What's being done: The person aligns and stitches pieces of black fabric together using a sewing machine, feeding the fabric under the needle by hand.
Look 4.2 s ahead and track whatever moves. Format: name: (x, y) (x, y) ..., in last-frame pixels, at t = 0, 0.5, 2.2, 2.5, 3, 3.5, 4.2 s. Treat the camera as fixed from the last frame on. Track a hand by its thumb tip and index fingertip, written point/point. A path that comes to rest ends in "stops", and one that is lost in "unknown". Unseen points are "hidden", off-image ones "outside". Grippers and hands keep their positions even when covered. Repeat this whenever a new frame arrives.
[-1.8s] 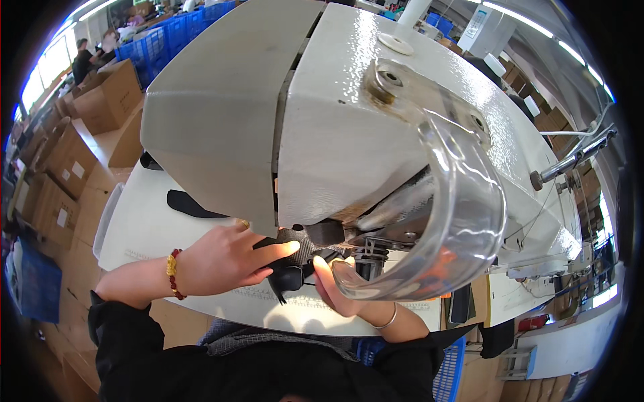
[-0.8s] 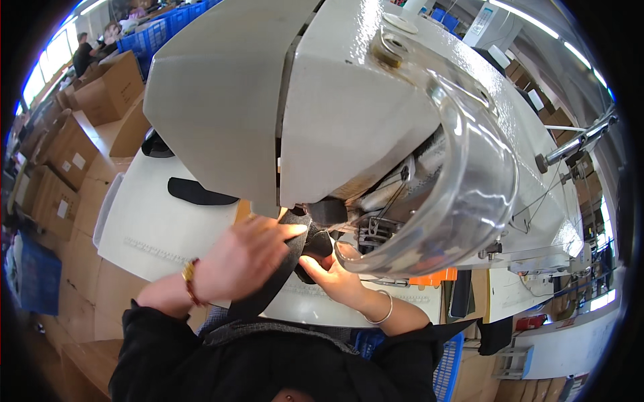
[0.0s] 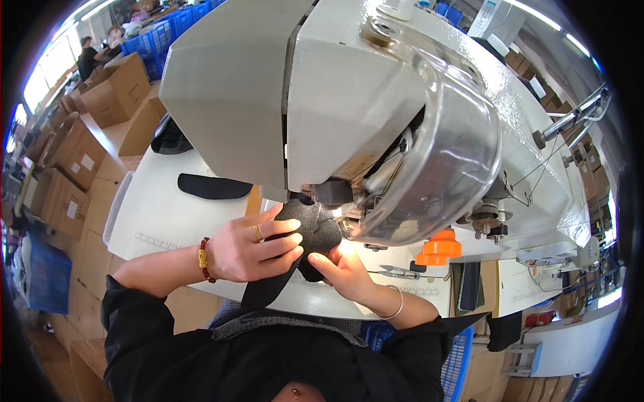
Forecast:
black leather shoe upper with lining strip: (310, 236) (310, 236) (294, 237) (296, 238) (296, 233) (310, 245) (309, 245)
left hand: (281, 259)/(293, 252) (281, 266)/(282, 260) (277, 236)/(295, 220) (281, 228)/(291, 222) (289, 222)/(292, 207) (287, 257)/(282, 245) (293, 235)/(292, 224)
right hand: (309, 256)/(316, 275) (304, 269)/(315, 275) (330, 250)/(330, 233) (327, 249)/(325, 235) (330, 251)/(332, 236) (320, 284)/(342, 271) (335, 277)/(339, 259)

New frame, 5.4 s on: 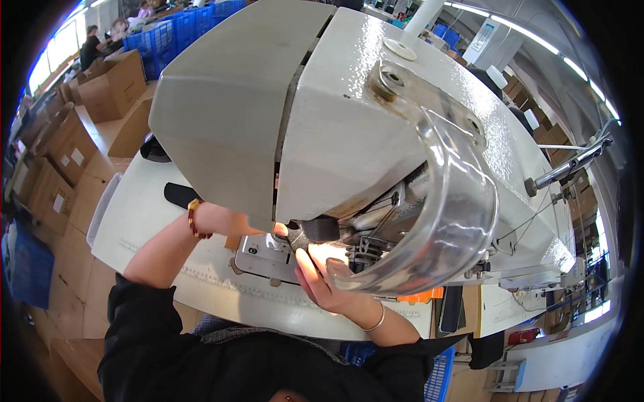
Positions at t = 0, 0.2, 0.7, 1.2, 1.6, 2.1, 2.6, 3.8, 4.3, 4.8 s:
black leather shoe upper with lining strip: (299, 239) (300, 240) (304, 236) (208, 180) (244, 175) (189, 119) (198, 114) (171, 137) stops
black leather shoe upper: hidden hidden hidden hidden hidden hidden hidden (432, 400) (386, 370) (393, 364)
curved black fabric strip: (183, 196) (183, 196) (183, 196) (183, 196) (183, 196) (183, 196) (183, 196) (183, 196) (193, 195) (201, 195)
left hand: (281, 232)/(278, 199) (280, 234)/(284, 198) (291, 234)/(290, 209) (281, 215)/(288, 197) (227, 183)/(225, 166) (178, 162)/(179, 139) (176, 163)/(184, 129) outside/(260, 394) (190, 190)/(191, 184) (224, 211)/(235, 189)
right hand: (304, 273)/(301, 256) (312, 268)/(308, 257) (342, 250)/(339, 246) (344, 254)/(329, 239) (351, 265)/(334, 256) (251, 304)/(238, 293) (181, 267)/(174, 272) (241, 298)/(230, 296) (391, 355)/(401, 351) (390, 363)/(398, 359)

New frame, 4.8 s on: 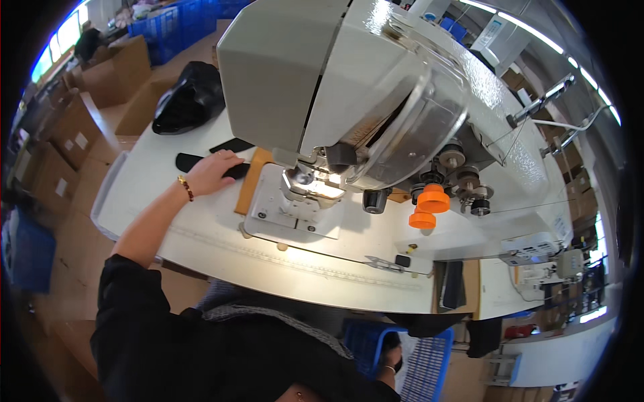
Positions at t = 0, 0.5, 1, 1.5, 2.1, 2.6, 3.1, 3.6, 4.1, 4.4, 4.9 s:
black leather shoe upper: (390, 347) (457, 351) (310, 194) (300, 206) (305, 205) (320, 212) (308, 203) (299, 195) (296, 206) (305, 214) (318, 215)
curved black fabric strip: (209, 166) (212, 166) (208, 165) (222, 179) (221, 183) (223, 187) (224, 179) (225, 170) (267, 201) (281, 209) (296, 211)
left hand: (231, 182)/(242, 161) (235, 183)/(241, 160) (268, 207)/(286, 179) (285, 222)/(293, 203) (287, 218)/(296, 201) (293, 217)/(302, 197) (295, 208)/(299, 194) (264, 208)/(289, 196) (259, 226)/(290, 207) (284, 235)/(305, 208) (298, 227)/(305, 205)
right hand: (388, 346)/(396, 342) (455, 361)/(464, 360) (310, 230)/(297, 217) (307, 237)/(304, 233) (310, 242)/(307, 233) (326, 230)/(330, 217) (318, 233)/(311, 221) (319, 233)/(311, 223) (325, 228)/(318, 215) (300, 242)/(299, 234) (301, 228)/(297, 234)

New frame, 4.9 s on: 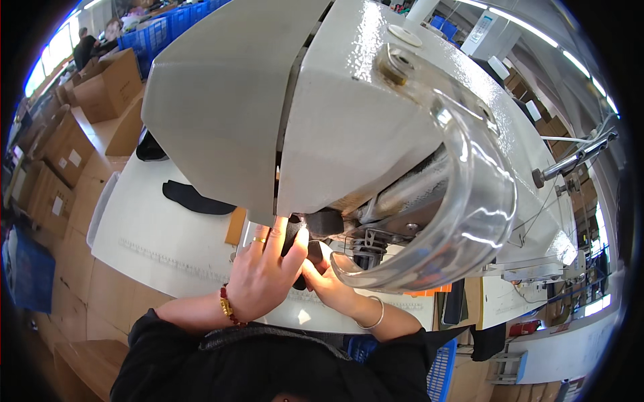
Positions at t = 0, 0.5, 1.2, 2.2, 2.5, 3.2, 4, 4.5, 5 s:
curved black fabric strip: (290, 241) (257, 277) (267, 276) (271, 271) (271, 264) (281, 254) (283, 246) (287, 241) (289, 234)
left hand: (292, 259)/(298, 237) (250, 260)/(283, 257) (270, 277)/(277, 271) (273, 254)/(282, 243) (273, 245)/(285, 237) (271, 245)/(275, 237) (274, 254)/(274, 228) (270, 264)/(270, 259) (274, 245)/(280, 238)
right hand: (296, 260)/(293, 265) (298, 266)/(302, 282) (295, 271)/(298, 286) (301, 268)/(303, 272) (309, 258)/(308, 268) (316, 264)/(306, 251) (331, 281)/(312, 265) (305, 288)/(332, 280) (317, 269)/(336, 253)

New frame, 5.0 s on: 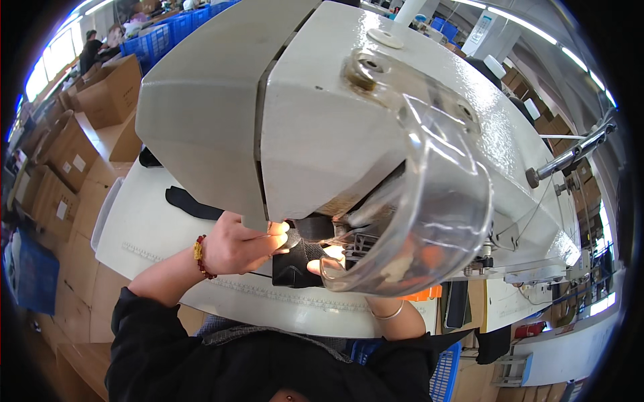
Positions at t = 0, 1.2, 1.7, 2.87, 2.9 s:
black leather shoe upper: (300, 261) (308, 239) (297, 231) (232, 121) (219, 114)
curved black fabric strip: (288, 239) (297, 230) hidden (189, 115) (174, 110)
left hand: (273, 250)/(279, 243) (279, 231)/(288, 195) (290, 229)/(288, 210) (206, 190)/(205, 177) (193, 191)/(192, 182)
right hand: (317, 274)/(336, 258) (314, 265)/(306, 256) (325, 262)/(317, 249) (392, 261)/(373, 243) (395, 261)/(375, 243)

